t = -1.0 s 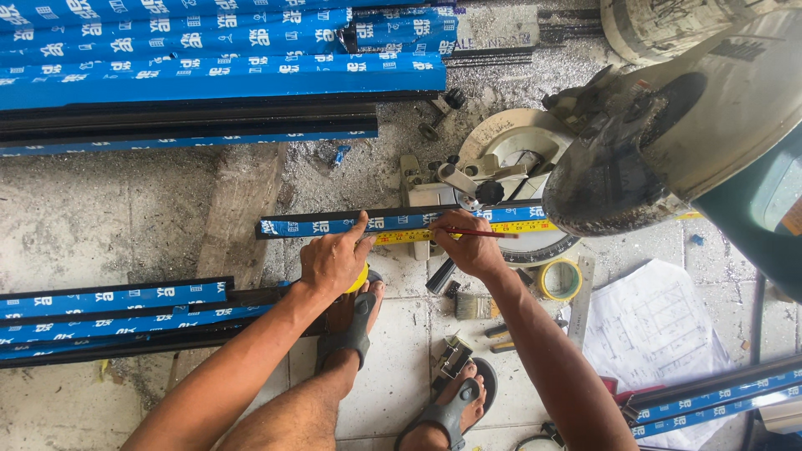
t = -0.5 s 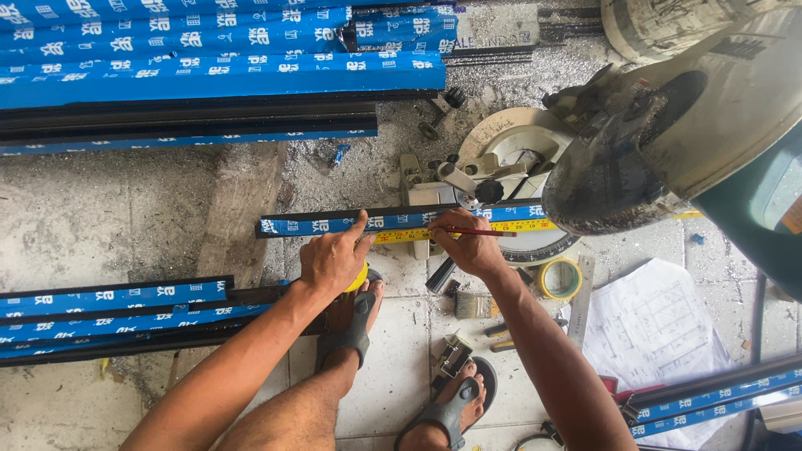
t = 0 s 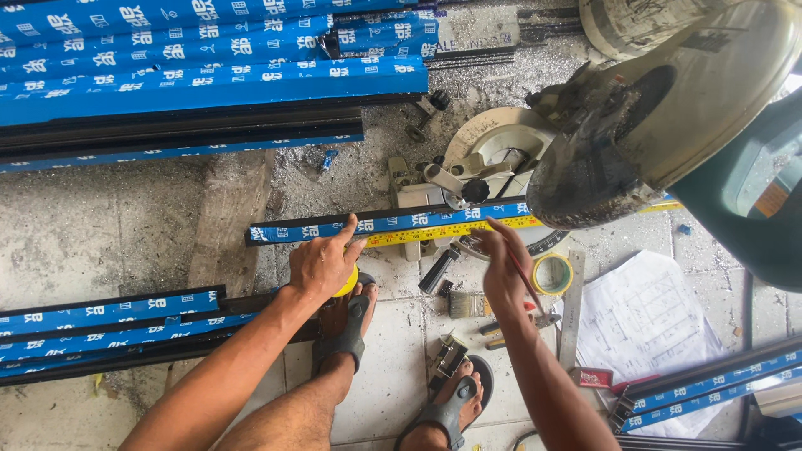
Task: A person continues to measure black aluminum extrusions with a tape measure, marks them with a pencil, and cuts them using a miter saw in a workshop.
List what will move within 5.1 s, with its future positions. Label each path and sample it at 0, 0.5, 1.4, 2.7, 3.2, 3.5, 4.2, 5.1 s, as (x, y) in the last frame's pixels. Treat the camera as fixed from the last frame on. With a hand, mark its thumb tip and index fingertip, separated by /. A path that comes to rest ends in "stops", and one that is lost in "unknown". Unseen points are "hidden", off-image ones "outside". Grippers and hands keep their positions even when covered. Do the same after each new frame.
black aluminum extrusion with blue film: (407, 220) (448, 225) (448, 225) (472, 229) (472, 237) (474, 242) (480, 241) (473, 239)
yellow tape measure: (345, 281) (334, 333) (401, 359) (394, 346) stops
red pencil: (525, 281) (647, 318) (523, 364) (442, 341) stops
left hand: (360, 245)/(355, 224) (383, 307)/(380, 314) (442, 335)/(432, 333) (380, 225)/(351, 241) (382, 236)/(358, 239) (426, 239)/(405, 244) (446, 237)/(438, 234) (425, 258)/(430, 227)
right hand: (490, 236)/(483, 225) (602, 266)/(599, 254) (478, 338)/(458, 343) (568, 204)/(616, 210) (560, 221)/(607, 222) (525, 234)/(574, 229) (501, 237)/(549, 227) (507, 218)/(529, 241)

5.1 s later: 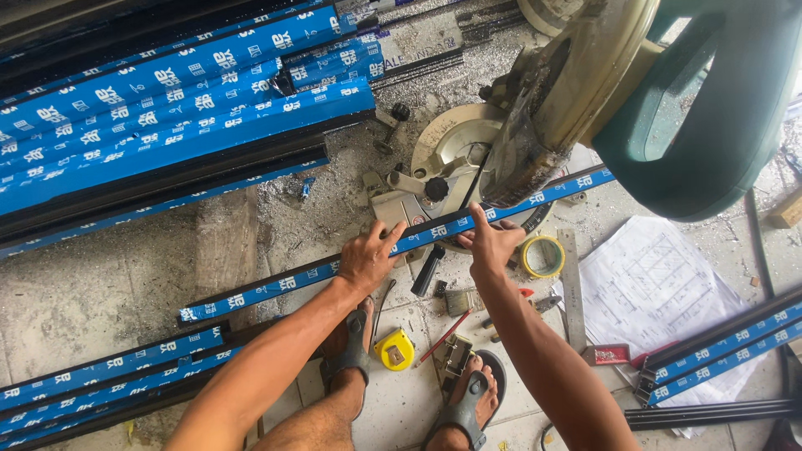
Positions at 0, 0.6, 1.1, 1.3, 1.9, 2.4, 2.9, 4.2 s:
black aluminum extrusion with blue film: (432, 232) (488, 230) outside outside outside outside (182, 304) (265, 251)
left hand: (407, 261)/(405, 230) (391, 293)/(384, 247) (429, 340)/(405, 310) (535, 369)/(490, 315) unknown
right hand: (476, 208)/(506, 226) (505, 215)/(523, 227) (653, 251)/(674, 248) outside unknown

